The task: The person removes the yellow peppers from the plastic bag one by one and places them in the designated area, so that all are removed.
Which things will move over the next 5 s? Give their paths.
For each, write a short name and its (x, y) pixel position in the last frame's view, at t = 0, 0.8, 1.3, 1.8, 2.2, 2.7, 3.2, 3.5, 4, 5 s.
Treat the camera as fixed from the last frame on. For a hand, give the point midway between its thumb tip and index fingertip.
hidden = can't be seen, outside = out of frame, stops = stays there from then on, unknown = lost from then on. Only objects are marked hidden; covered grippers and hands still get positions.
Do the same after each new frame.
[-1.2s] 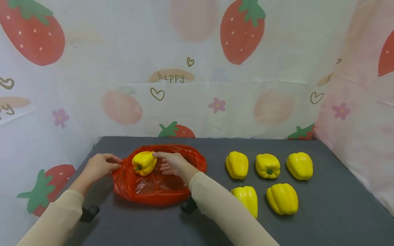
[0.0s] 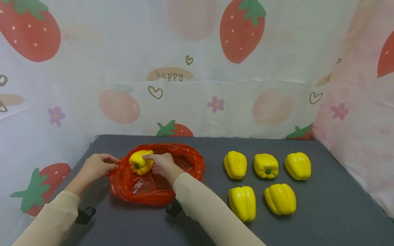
yellow bell pepper: (141, 162) (138, 162) (139, 161) (141, 160) (146, 159) (154, 162) (168, 161) (177, 161) (191, 161) (228, 157)
right hand: (153, 154) (148, 154) (149, 155) (152, 154) (156, 153) (162, 155) (175, 155) (183, 155) (197, 155) (233, 153)

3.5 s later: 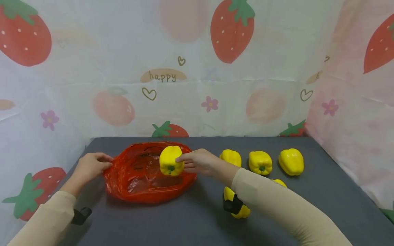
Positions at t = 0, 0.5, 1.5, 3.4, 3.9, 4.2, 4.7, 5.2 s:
yellow bell pepper: (172, 161) (186, 161) (222, 156) (287, 169) (302, 178) (305, 183) (310, 190) (311, 192)
right hand: (178, 155) (192, 155) (228, 151) (290, 165) (304, 171) unknown

